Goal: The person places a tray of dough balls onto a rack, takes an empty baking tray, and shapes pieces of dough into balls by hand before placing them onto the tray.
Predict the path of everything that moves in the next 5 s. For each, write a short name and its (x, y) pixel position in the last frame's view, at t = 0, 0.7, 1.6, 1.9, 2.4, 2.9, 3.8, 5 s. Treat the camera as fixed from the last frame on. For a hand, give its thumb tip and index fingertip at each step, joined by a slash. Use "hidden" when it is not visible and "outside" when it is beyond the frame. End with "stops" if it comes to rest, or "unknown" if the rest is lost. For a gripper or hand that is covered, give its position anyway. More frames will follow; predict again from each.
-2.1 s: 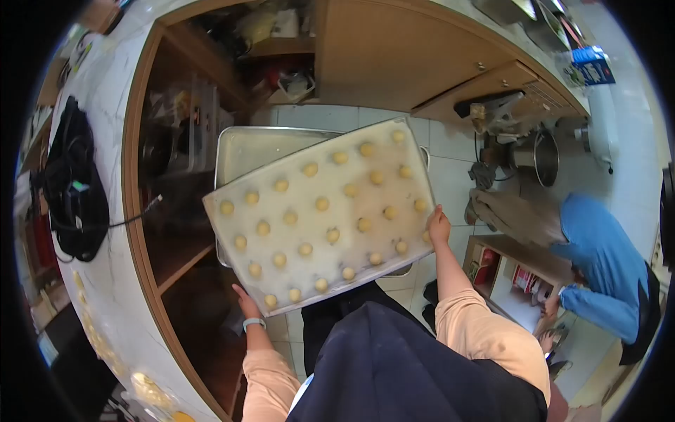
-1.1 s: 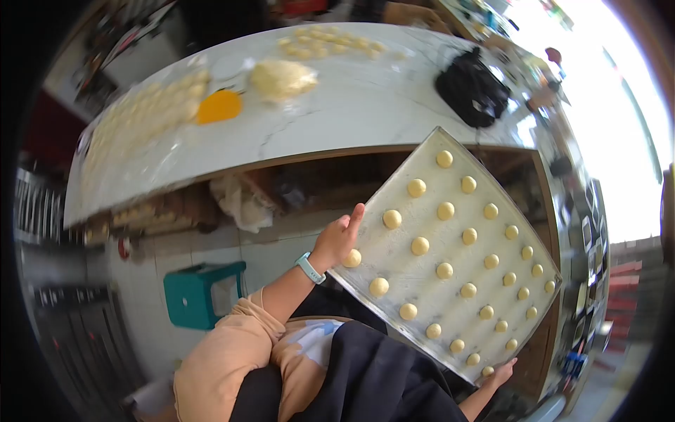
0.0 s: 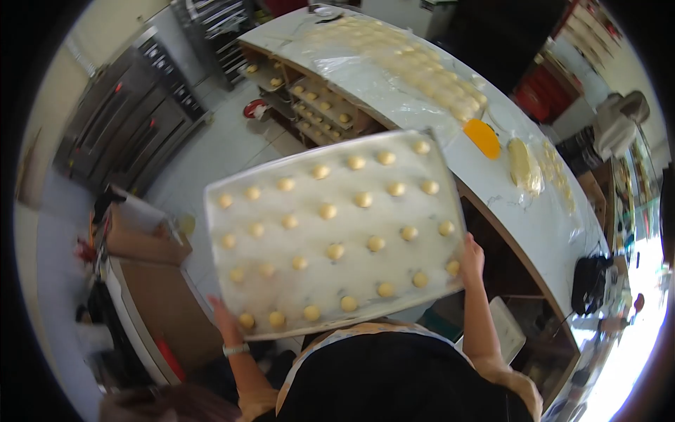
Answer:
baking tray of dough balls: (335, 234) (238, 228) (246, 211) (264, 212) (279, 217) (283, 223) (284, 195) (317, 179)
left hand: (207, 295)/(228, 287) (159, 321)/(172, 318) (172, 304)/(187, 305) (185, 299)/(198, 306) (209, 294)/(225, 296) (236, 294)/(248, 295) (242, 247)/(252, 251) (291, 210)/(297, 213)
right hand: (467, 233)/(459, 243) (316, 176)/(320, 191) (317, 164)/(320, 178) (336, 173)/(337, 186) (356, 182)/(359, 191) (350, 185)/(352, 194) (338, 163)/(341, 170) (332, 178)/(333, 179)

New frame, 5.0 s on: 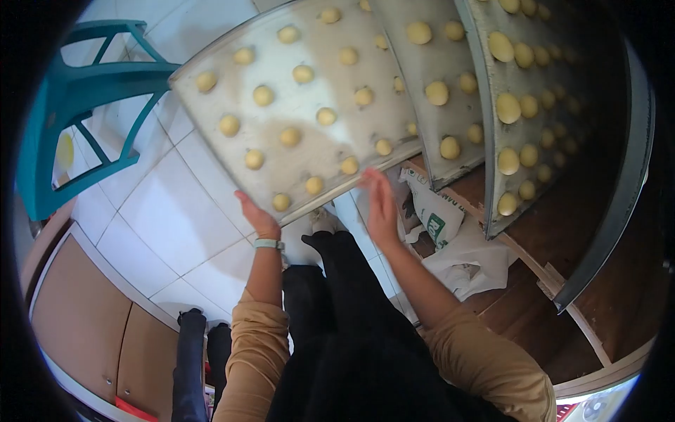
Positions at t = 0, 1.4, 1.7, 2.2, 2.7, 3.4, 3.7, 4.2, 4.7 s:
floured metal baking tray: outside outside outside (425, 400) (425, 399) outside outside outside outside
left hand: (237, 192)/(250, 179) (204, 360)/(192, 350) (326, 359)/(316, 350) (419, 364)/(418, 355) (448, 337)/(452, 331) (464, 367)/(455, 359) (460, 367)/(459, 357) (453, 375)/(453, 362) (450, 383)/(445, 378)
right hand: (372, 184)/(368, 169) (375, 364)/(373, 358) (393, 374)/(391, 370) (355, 390)/(346, 388) (347, 388)/(340, 384) outside outside outside outside

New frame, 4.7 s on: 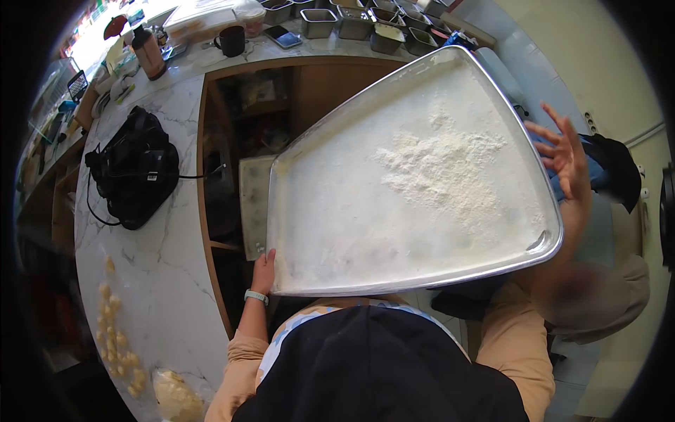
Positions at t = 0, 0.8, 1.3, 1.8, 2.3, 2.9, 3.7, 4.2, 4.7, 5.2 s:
floured metal baking tray: (406, 190) (385, 171) (375, 137) (343, 135) (301, 150) (324, 209) (356, 181) (346, 185) (380, 158) (389, 154)
left hand: (271, 249)/(278, 257) (270, 235)/(274, 246) (239, 186)/(238, 201) (229, 133)/(214, 151) (101, 150)/(123, 94) (93, 246)/(130, 193) outside/(317, 27) outside/(279, 28) (177, 235)/(197, 216) (272, 245)/(280, 238)
right hand: (545, 131)/(525, 112) (517, 173)/(499, 171) (498, 182)/(479, 182) (450, 196)/(428, 191) (394, 188)/(373, 201) (397, 213)/(386, 228) (402, 231)/(392, 239) (395, 239)/(386, 245) (474, 165)/(466, 163) (502, 154)/(501, 145)

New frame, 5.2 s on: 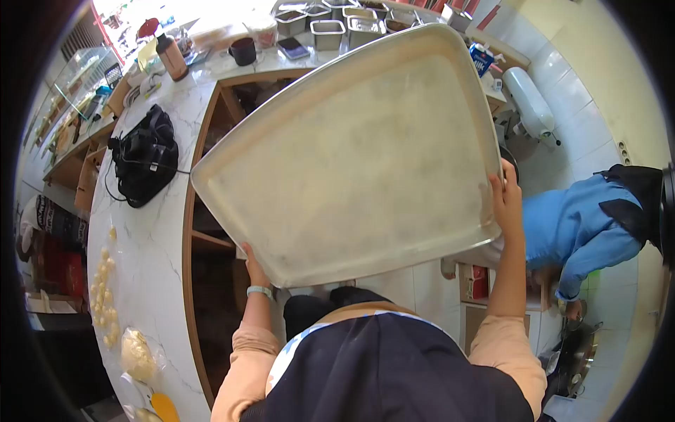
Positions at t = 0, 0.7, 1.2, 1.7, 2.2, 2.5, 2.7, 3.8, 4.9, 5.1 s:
floured metal baking tray: (356, 169) (326, 222) (319, 215) (287, 219) (213, 252) stops
small dough ball: hidden hidden hidden hidden (102, 305) (101, 306) (103, 300) (141, 312) (146, 294) (154, 303)
left hand: (243, 245)/(259, 241) (247, 246)/(248, 260) (247, 244)/(248, 253) (266, 252)/(246, 247) (180, 378)/(166, 377) (187, 401)/(180, 402) (185, 403)/(182, 403) (185, 402)/(182, 402) (152, 356)/(128, 369) (152, 356)/(128, 369)
right hand: (493, 176)/(496, 165) (413, 225)/(417, 227) (397, 214)/(401, 218) (329, 226)/(328, 238) (151, 311)/(142, 299) (111, 299)/(103, 293) (117, 295)/(110, 290) (150, 307)/(147, 305) (148, 286)/(138, 275) (159, 300)/(154, 297)

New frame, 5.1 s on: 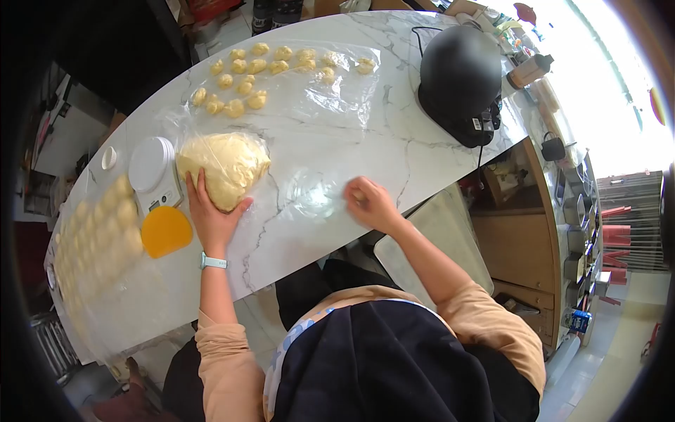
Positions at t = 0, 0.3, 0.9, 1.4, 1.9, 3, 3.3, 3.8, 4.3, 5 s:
small dough ball: (358, 195) (357, 191) (411, 252) (386, 250) stops
small dough ball: (326, 75) (326, 75) (326, 75) (326, 75) (331, 75) (369, 177) (356, 191) (358, 188) (359, 185) (367, 190)
left hand: (250, 199)/(201, 167) (250, 199)/(202, 168) (240, 195)/(202, 170) stops
right hand: (353, 192)/(354, 184) (347, 193)/(349, 177) (406, 252)/(407, 245) (415, 238)/(419, 233) (315, 90)/(327, 69) (353, 179)/(355, 175) (348, 195)/(350, 191) (361, 159)/(364, 158) (368, 174)/(365, 150) (363, 202)/(368, 173)

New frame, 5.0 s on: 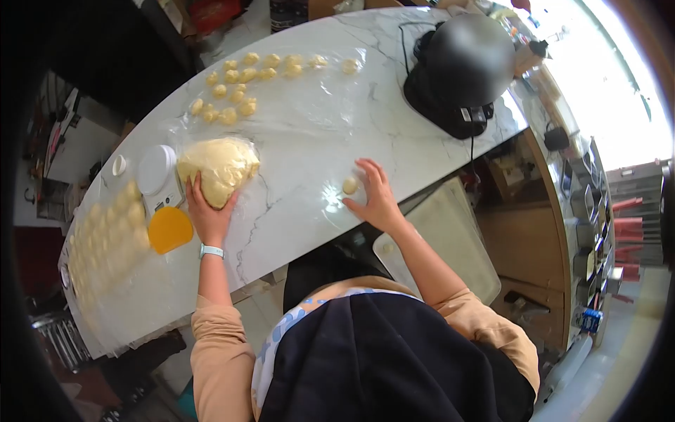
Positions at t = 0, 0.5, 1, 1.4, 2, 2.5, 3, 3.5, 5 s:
small dough ball: (349, 186) (436, 228) (412, 230) stops
small dough ball: (350, 66) (350, 66) (350, 66) (350, 66) (374, 169) (355, 201) hidden hidden (439, 226)
right hand: (346, 197)/(349, 169) (432, 226)/(434, 220) (422, 229)/(430, 223) (343, 132)/(344, 112) (356, 165)/(357, 160) (344, 201)/(343, 196) (343, 159)/(345, 156) (321, 169)/(324, 167) (436, 227)/(438, 218)

